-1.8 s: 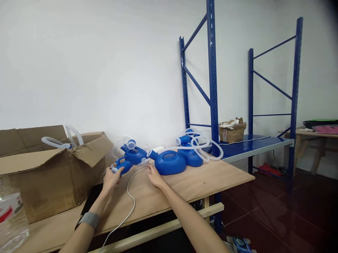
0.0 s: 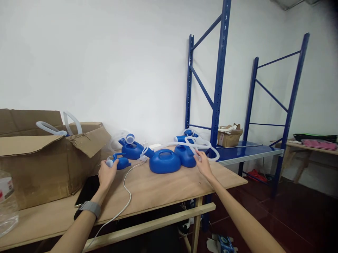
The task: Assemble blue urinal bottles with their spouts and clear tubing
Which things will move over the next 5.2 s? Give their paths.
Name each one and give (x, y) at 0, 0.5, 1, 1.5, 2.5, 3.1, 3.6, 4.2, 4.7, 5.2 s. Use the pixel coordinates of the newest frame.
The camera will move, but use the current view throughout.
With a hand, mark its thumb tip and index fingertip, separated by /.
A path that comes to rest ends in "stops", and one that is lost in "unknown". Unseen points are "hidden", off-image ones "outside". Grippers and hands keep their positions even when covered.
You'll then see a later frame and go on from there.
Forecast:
blue spout cup with handle: (122, 163) (122, 162) (123, 164) (123, 164) (124, 162) (123, 163) (126, 162) (130, 167) (127, 164) (129, 167)
clear tube with screw cap: (193, 147) (208, 147) (201, 149) (188, 144) (184, 145) (186, 164) (188, 160) (192, 160) (192, 159) (190, 163)
left hand: (117, 159)/(108, 160) (117, 159)/(109, 160) (119, 159)/(110, 161) (119, 159)/(110, 160) (120, 159)/(114, 160) (120, 159)/(114, 160) (123, 159)/(117, 158) (126, 163)/(121, 161) (120, 162)/(116, 160) (128, 165)/(121, 161)
right hand: (195, 154)/(192, 150) (222, 146)/(219, 146) (209, 158)/(212, 147) (189, 131)/(192, 132) (189, 143)/(188, 144) (141, 171)/(139, 162) (139, 167)/(138, 162) (142, 171)/(138, 168) (139, 169)/(140, 169) unknown

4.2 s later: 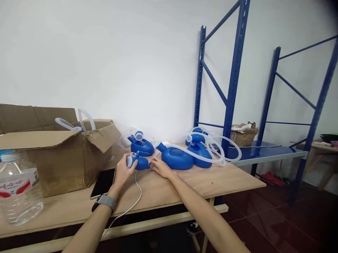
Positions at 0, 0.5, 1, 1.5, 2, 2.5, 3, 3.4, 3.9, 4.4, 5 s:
blue spout cup with handle: (140, 163) (137, 160) (139, 164) (141, 165) (132, 158) (134, 158) (134, 159) (135, 159) (134, 159) (135, 158) (119, 152)
clear tube with screw cap: (203, 159) (204, 158) (201, 162) (198, 167) (196, 167) (195, 155) (197, 167) (197, 164) (198, 163) (197, 168) (171, 133)
left hand: (136, 159)/(131, 157) (130, 159)/(127, 156) (138, 162)/(132, 158) (138, 162)/(131, 159) (128, 154)/(121, 156) (129, 154)/(123, 156) (129, 153)/(124, 156) (130, 153)/(124, 156) (130, 153)/(125, 156) (131, 153)/(125, 156) (115, 152)/(106, 156)

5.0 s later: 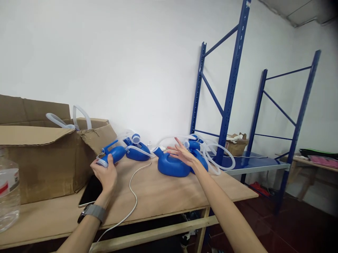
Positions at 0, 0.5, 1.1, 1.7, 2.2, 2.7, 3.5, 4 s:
blue spout cup with handle: (115, 155) (115, 155) (131, 161) (128, 167) (126, 161) stops
clear tube with screw cap: (170, 138) (167, 132) (168, 143) (179, 126) (170, 120) (156, 99) (129, 136) (129, 138)
blue urinal bottle: (173, 165) (173, 165) (173, 165) (173, 165) (173, 165) (170, 168) (175, 173) (176, 175)
left hand: (110, 155)/(99, 158) (112, 155)/(101, 158) (131, 161)/(121, 156) (125, 167)/(119, 161) (150, 159)/(145, 157) (145, 141)/(140, 149) (155, 153)/(153, 151) (158, 159)/(154, 149)
right hand: (173, 145)/(174, 138) (165, 128)/(169, 121) (145, 154)/(149, 143) (157, 129)/(155, 137) (133, 147)/(141, 134) (170, 166)/(169, 153) (170, 170)/(172, 156) (169, 171)/(172, 157)

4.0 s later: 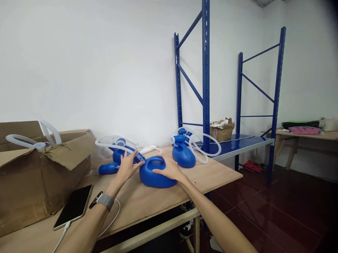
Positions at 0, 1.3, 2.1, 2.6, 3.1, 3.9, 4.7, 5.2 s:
clear tube with screw cap: (108, 145) (106, 154) (109, 147) (106, 150) (99, 149) stops
blue urinal bottle: (158, 174) (158, 178) (158, 179) (159, 179) (158, 181) stops
left hand: (143, 160)/(138, 151) (136, 163)/(138, 155) (131, 151)/(137, 162) (134, 156)/(140, 160) (140, 158)/(136, 161) (140, 158)/(137, 162) (140, 161)/(138, 164) (138, 161)/(137, 164)
right hand: (153, 171)/(156, 156) (163, 166)/(156, 158) (163, 167)/(156, 159) (163, 165)/(158, 160) (142, 162)/(145, 163) (139, 162)/(149, 168) (140, 165)/(147, 168) (140, 166)/(149, 168)

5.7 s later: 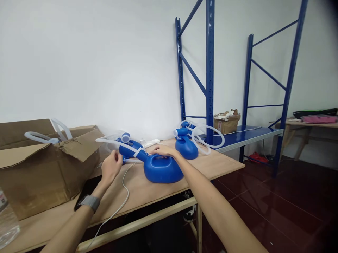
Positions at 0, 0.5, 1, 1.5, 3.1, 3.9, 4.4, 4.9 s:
blue spout cup with handle: (121, 160) (120, 158) (104, 140) (144, 138) (160, 144) (163, 130) stops
clear tube with screw cap: (109, 141) (109, 141) (121, 135) (163, 163) (150, 176) (133, 139) stops
blue urinal bottle: (163, 169) (167, 168) (168, 164) (174, 165) (169, 167) (159, 154) stops
left hand: (120, 154)/(120, 156) (121, 162)/(124, 157) (109, 142)/(101, 130) (139, 156)/(156, 163) (147, 147)/(161, 145) (179, 207)/(178, 208) unknown
right hand: (149, 152)/(153, 156) (156, 148)/(157, 150) (164, 141)/(164, 144) (171, 152)/(170, 149) (165, 154)/(167, 153) (155, 163)/(151, 160) (121, 220)/(120, 189) (157, 173)/(157, 161)

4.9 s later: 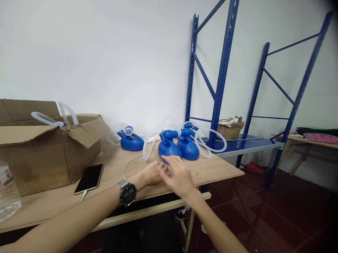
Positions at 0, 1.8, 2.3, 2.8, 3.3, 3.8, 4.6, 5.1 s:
blue urinal bottle: (168, 150) hidden (168, 136) stops
blue urinal bottle: (189, 149) (184, 155) (173, 169) (169, 167) stops
blue spout cup with handle: (186, 132) (181, 135) (165, 142) (155, 145) (155, 142) (156, 142) (154, 146) (154, 150)
clear tube with screw cap: (222, 138) (212, 136) (196, 140) (192, 141) stops
translucent white spout lid: hidden (173, 136) (157, 147) (147, 147) (131, 158) hidden hidden (134, 168)
white spout collar ring: hidden (175, 135) (159, 145) (149, 147) (148, 144) (149, 143) (144, 162) (148, 165)
right hand: (160, 169)/(161, 157) (180, 148)/(186, 141) (172, 163)/(177, 149) (159, 151)/(149, 139) (159, 147)/(151, 137) (159, 148)/(151, 137) (159, 150)/(152, 135) (155, 156)/(151, 140)

